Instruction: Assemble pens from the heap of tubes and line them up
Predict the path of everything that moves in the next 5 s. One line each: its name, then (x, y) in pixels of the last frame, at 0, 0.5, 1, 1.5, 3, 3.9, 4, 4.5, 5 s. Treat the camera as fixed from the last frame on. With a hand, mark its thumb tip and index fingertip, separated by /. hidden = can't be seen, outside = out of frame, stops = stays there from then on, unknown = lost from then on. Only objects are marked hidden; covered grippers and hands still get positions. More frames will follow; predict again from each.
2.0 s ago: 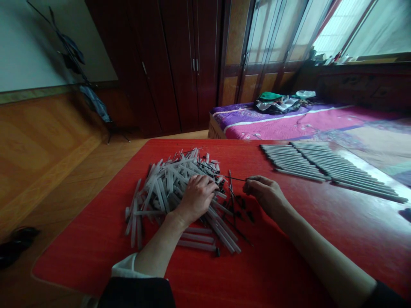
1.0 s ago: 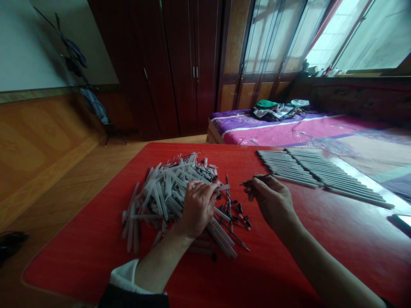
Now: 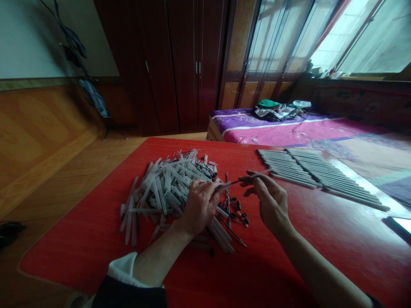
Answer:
translucent pen barrel: (217, 187) (203, 177) (222, 197) (224, 184) (221, 188) stops
small black pen end plug: hidden hidden (240, 200) (243, 185) (233, 189) (232, 191) (232, 191) hidden hidden
left hand: (221, 190)/(224, 186) (208, 182)/(209, 176) (224, 200)/(231, 192) (224, 190)/(232, 184) (219, 192)/(225, 187) stops
right hand: (250, 180)/(244, 174) (237, 196)/(234, 196) (237, 194)/(236, 195) (241, 183)/(241, 180) (235, 191)/(233, 189) (234, 192)/(231, 188) (233, 191)/(231, 190) (233, 189)/(232, 196) (234, 190)/(231, 192)

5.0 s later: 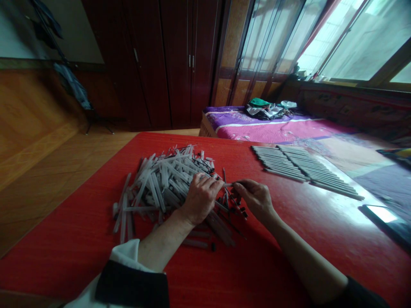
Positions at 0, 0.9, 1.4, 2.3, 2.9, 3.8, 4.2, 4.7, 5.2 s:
translucent pen barrel: (222, 185) (222, 186) (222, 185) (222, 187) (223, 186) (222, 185) (208, 175) (198, 172) (200, 172)
left hand: (219, 187)/(224, 185) (219, 187)/(223, 186) (220, 187)/(224, 185) (220, 188)/(222, 187) (219, 189)/(224, 186) (220, 189)/(225, 183) (212, 178)/(214, 173) (205, 174)/(203, 169) (207, 174)/(202, 169)
right hand: (235, 185)/(232, 187) (235, 184)/(232, 191) (235, 184)/(230, 185) (234, 184)/(230, 188) (235, 183)/(232, 189) (234, 182)/(232, 189) (236, 174)/(230, 177) (217, 179)/(212, 181) (221, 183)/(220, 183)

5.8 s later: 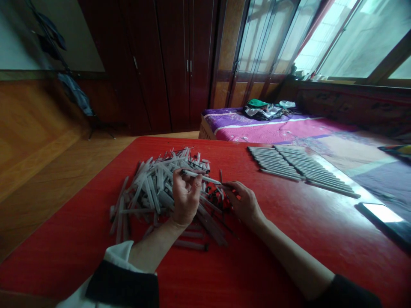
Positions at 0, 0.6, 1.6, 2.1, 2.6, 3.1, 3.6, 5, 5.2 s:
translucent pen barrel: (204, 178) (209, 179) (213, 178) (215, 179) (249, 177) (295, 186) (281, 178) (275, 194) (272, 193)
small black pen end plug: (183, 172) (183, 171) (187, 170) (193, 171) (249, 158) hidden hidden (265, 204) (264, 202)
left hand: (201, 176)/(192, 173) (202, 173)/(193, 172) (206, 172)/(201, 172) (214, 177)/(209, 175) (231, 198)/(226, 178) (225, 197)/(225, 182) (223, 193)/(223, 181) (199, 181)/(202, 169) (197, 182)/(201, 169)
right hand: (225, 188)/(221, 186) (226, 187)/(222, 185) (231, 188)/(224, 188) (226, 190)/(219, 185) (243, 178)/(241, 175) (297, 181)/(293, 180) (282, 179)/(281, 177) (282, 184)/(281, 183) (279, 187)/(275, 182)

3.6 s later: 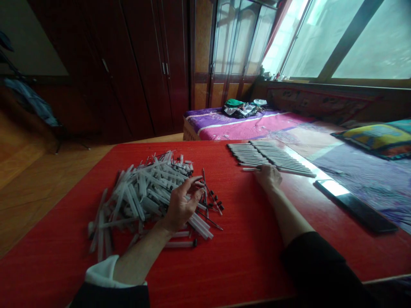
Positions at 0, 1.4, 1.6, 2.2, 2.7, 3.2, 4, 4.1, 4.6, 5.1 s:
translucent pen barrel: (256, 169) (251, 184) (250, 183) (249, 169) (255, 168) stops
left hand: (203, 190)/(203, 179) (180, 182)/(182, 170) (178, 183)/(181, 171) (175, 181)/(177, 169) (181, 184)/(186, 179) (191, 200)/(191, 199) (190, 191)/(195, 184) (188, 192)/(191, 189) (193, 201)/(194, 200) (191, 196)/(192, 198)
right hand: (257, 170)/(257, 168) (257, 174)/(256, 174) (255, 177)/(252, 174) (249, 169)/(251, 171) (251, 169)/(252, 169) (210, 186)/(210, 187) (205, 190)/(206, 192) (205, 186)/(206, 190) (249, 172)/(252, 177) (221, 178)/(224, 185)

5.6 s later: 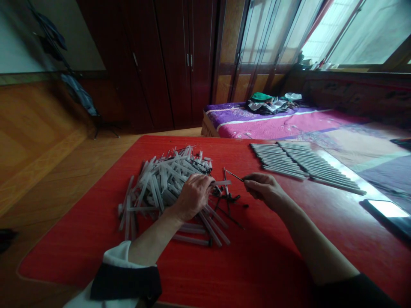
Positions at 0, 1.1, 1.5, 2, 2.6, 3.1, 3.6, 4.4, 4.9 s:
translucent pen barrel: (215, 184) (212, 188) (206, 177) (218, 180) (220, 190) stops
thin black ink refill: (240, 179) (228, 190) hidden hidden hidden hidden hidden hidden hidden
small black pen end plug: hidden hidden hidden (239, 195) (236, 187) (233, 188) (232, 187) (231, 185) hidden
left hand: (213, 186)/(215, 185) (211, 190)/(215, 189) (206, 180)/(207, 177) (217, 186)/(219, 180) (215, 194)/(221, 190) (215, 195)/(220, 189) (214, 194)/(219, 189) stops
right hand: (245, 182)/(243, 184) (235, 191)/(231, 188) (243, 186)/(243, 189) (242, 195)/(242, 196) (239, 189)/(238, 183) (236, 190)/(232, 187) (234, 188)/(230, 185) (233, 187)/(231, 189) (234, 184)/(231, 191)

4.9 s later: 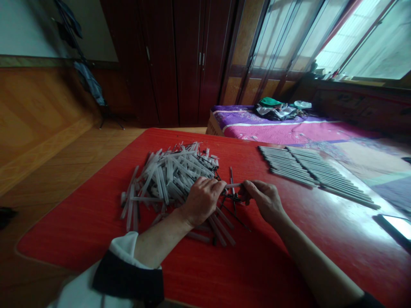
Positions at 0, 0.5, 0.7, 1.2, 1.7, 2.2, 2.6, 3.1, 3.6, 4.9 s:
translucent pen barrel: (226, 187) (226, 186) (226, 187) (225, 187) (228, 187) (227, 185) (229, 185) (222, 177) (217, 173) (216, 172)
left hand: (221, 189)/(225, 187) (221, 190)/(225, 187) (221, 190)/(226, 187) (221, 189)/(227, 186) (223, 189)/(227, 186) (221, 188)/(228, 184) (221, 189)/(227, 185) (219, 180)/(223, 176) (213, 177)/(218, 171) (212, 169)/(212, 166)
right hand: (245, 183)/(240, 190) (244, 184)/(239, 183) (244, 183)/(240, 190) (242, 186)/(238, 187) (246, 184)/(241, 191) (244, 185)/(240, 193) (246, 185)/(241, 193) (238, 164)/(234, 169) (220, 162)/(221, 158) (236, 186)/(230, 187)

